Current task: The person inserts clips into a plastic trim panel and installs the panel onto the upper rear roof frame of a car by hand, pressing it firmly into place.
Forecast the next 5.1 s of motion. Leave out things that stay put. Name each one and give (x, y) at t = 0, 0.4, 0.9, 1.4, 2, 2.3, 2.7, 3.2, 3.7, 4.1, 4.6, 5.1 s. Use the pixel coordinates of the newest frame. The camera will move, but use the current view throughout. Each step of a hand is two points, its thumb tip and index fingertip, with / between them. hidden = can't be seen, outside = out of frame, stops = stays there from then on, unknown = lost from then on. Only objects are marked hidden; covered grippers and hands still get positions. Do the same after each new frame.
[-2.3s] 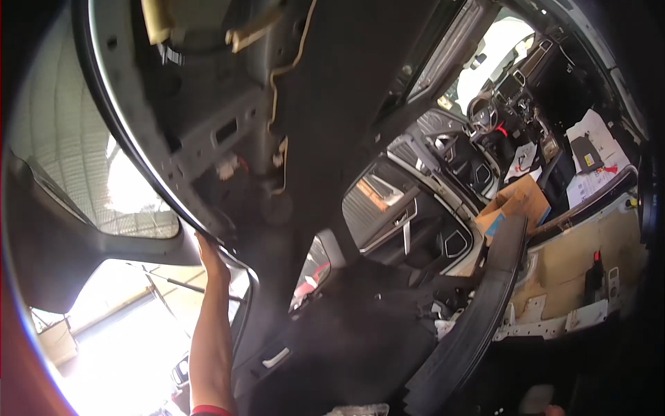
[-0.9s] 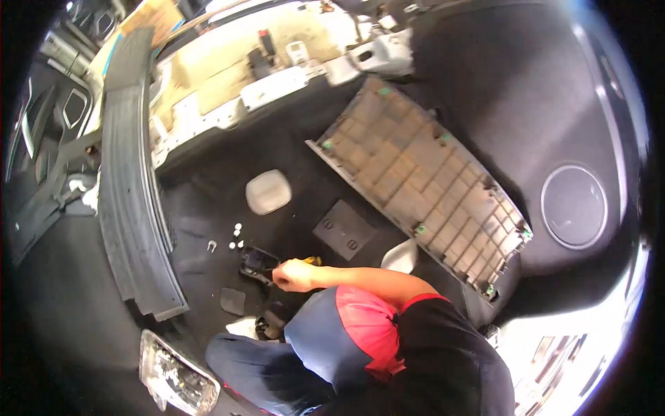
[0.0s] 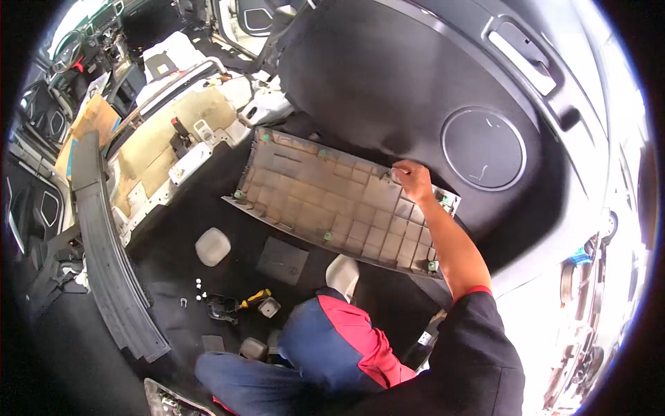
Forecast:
gray ribbed plastic trim panel: (343, 203) (343, 203) (343, 203) (343, 203) (343, 200) (310, 188) (183, 215) (64, 232) (97, 274) (156, 281) (164, 289) (72, 245)
small white plastic clip: (404, 172) (397, 171) (389, 179) (390, 176) (388, 177) (379, 169) (168, 222) (69, 335) hidden (180, 356) (185, 361) (75, 377)
right hand: (395, 170)/(395, 165) (387, 171)/(387, 167) (386, 183)/(385, 176) (393, 192)/(395, 176) (369, 268)/(364, 261) (368, 281)/(363, 275) (310, 353)/(297, 347) unknown

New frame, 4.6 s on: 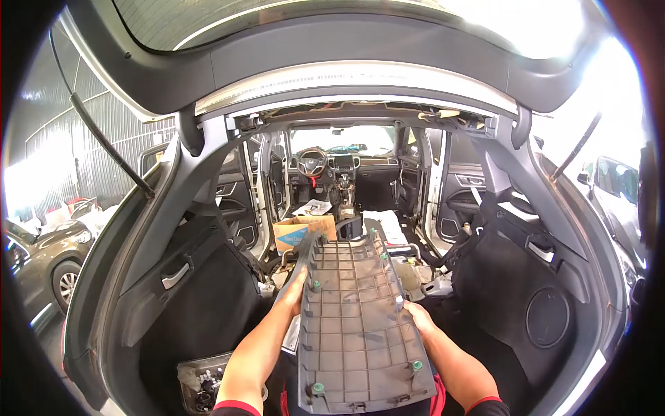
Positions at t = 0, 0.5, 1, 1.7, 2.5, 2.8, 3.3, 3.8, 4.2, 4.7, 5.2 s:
gray ribbed plastic trim panel: (356, 317) (345, 266) (349, 251) (369, 319) (356, 256) (350, 239) (345, 201) (346, 166) (361, 153) (371, 152) (382, 158)
small white plastic clip: (399, 302) (370, 272) (372, 259) (412, 279) (392, 217) (402, 206) (381, 170) (376, 138) (395, 127) (403, 121) (411, 121)
left hand: (306, 266)/(319, 275) (338, 331)/(341, 320) (339, 308)/(343, 300) (295, 284)/(324, 289) (341, 255)/(341, 248) (343, 243)/(342, 244) (351, 203)/(348, 204) (317, 178)/(324, 175) (324, 163)/(331, 158) (326, 161)/(331, 155) (318, 171)/(327, 163)
right hand: (402, 303)/(393, 305) (376, 277)/(368, 282) (375, 266)/(371, 266) (420, 276)/(412, 282) (428, 289)/(419, 291) (415, 293)/(414, 283) (420, 228)/(417, 203) (449, 184)/(449, 164) (446, 167)/(447, 148) (446, 164)/(446, 145) (444, 167)/(442, 155)

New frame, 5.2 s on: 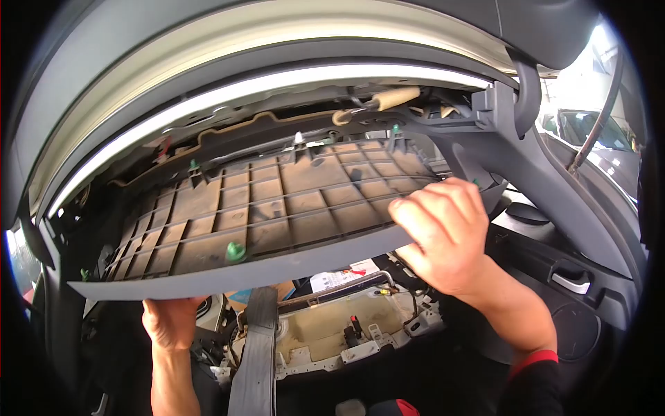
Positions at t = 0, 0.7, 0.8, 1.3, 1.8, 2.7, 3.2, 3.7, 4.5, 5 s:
gray ribbed plastic trim panel: (281, 218) (283, 192) (272, 190) (180, 222) (184, 224) (177, 230) (217, 243) (216, 245) (311, 232) (318, 225)
small white plastic clip: (299, 138) (294, 114) (286, 112) hidden hidden hidden (269, 151) (269, 149) (309, 149) (310, 145)
left hand: (144, 301)/(159, 275) (140, 292)/(154, 256) (140, 288)/(156, 255) (146, 287)/(162, 259) (156, 285)/(175, 261) (165, 296)/(178, 263) (207, 328)/(202, 292) (206, 336)/(203, 294) (177, 329)/(184, 296) (180, 330)/(182, 293)
right hand: (407, 231)/(399, 208) (388, 197)/(384, 174) (391, 191)/(383, 168) (398, 193)/(384, 161) (401, 200)/(387, 169) (413, 202)/(407, 175) (401, 239)/(390, 235) (402, 239)/(397, 232) (407, 241)/(404, 224) (408, 237)/(404, 219)

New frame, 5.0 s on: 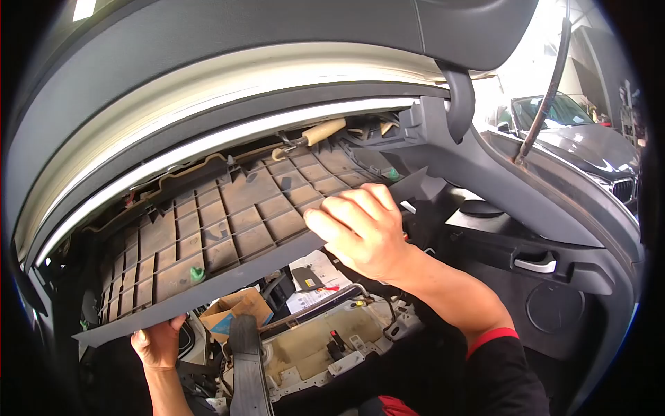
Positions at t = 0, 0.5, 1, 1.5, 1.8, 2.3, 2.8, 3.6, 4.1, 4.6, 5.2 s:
gray ribbed plastic trim panel: (244, 229) (227, 239) (179, 251) (164, 256) (161, 259) (153, 262) (147, 264) (128, 261) (222, 225) (227, 221) (243, 251)
left hand: (145, 334)/(145, 302) (136, 328)/(142, 296) (132, 325)/(135, 296) (131, 321)/(132, 292) (129, 319)/(131, 290) (132, 315)/(134, 292) (127, 310)/(132, 284) (111, 307)/(121, 280) (104, 299)/(122, 268) (102, 296)/(122, 263) (111, 321)/(122, 293)
right hand: (326, 232)/(312, 214) (325, 223)/(306, 204) (325, 223)/(306, 196) (322, 218)/(299, 191) (322, 219)/(300, 189) (322, 216)/(302, 190) (324, 214)/(301, 187) (309, 199)/(282, 152) (313, 209)/(291, 163) (300, 187)/(287, 166) (389, 169)/(415, 128)

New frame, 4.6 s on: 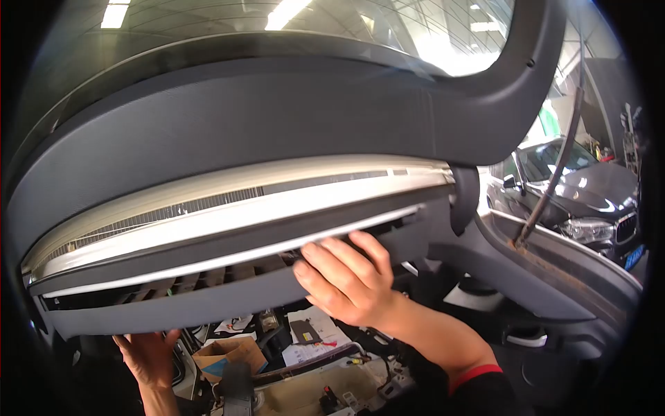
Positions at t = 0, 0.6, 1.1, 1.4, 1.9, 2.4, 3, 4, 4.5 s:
gray ribbed plastic trim panel: (239, 296) (256, 328) (309, 294) (291, 295) (278, 293) (267, 265) (270, 258) (261, 250) (266, 249)
left hand: (111, 331)/(133, 307) (114, 349)/(128, 328) (114, 337)/(130, 306) (119, 339)/(139, 308) (121, 329)/(143, 310) (126, 320)/(151, 288) (155, 314)/(157, 277) (176, 306)/(162, 274) (176, 307)/(165, 276)
right hand: (307, 279)/(297, 265) (391, 254)/(417, 222) (400, 255)/(414, 235) (403, 249)/(415, 238) (397, 258)/(417, 235) (394, 256)/(423, 218) (407, 256)/(438, 218) (363, 291)/(364, 284) (363, 339)/(366, 331)

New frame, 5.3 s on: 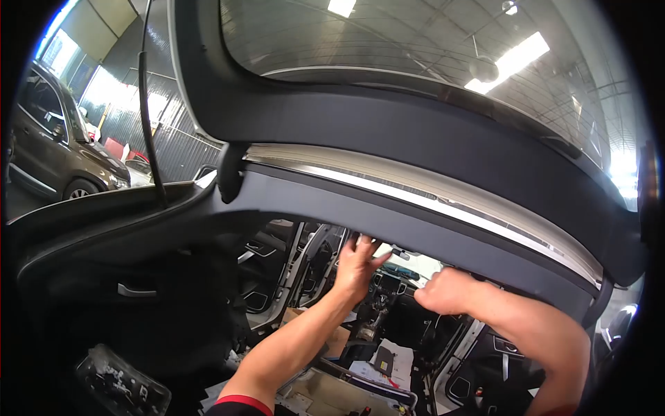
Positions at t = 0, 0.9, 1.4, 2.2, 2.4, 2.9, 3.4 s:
left hand: (364, 233)/(372, 228) (286, 261)/(298, 253) outside outside outside outside outside
right hand: (427, 300)/(435, 298) (279, 320)/(283, 315) (307, 251)/(316, 251) (309, 260)/(310, 252) (359, 304)/(356, 296) (415, 326)/(420, 319) (365, 255)/(367, 247)

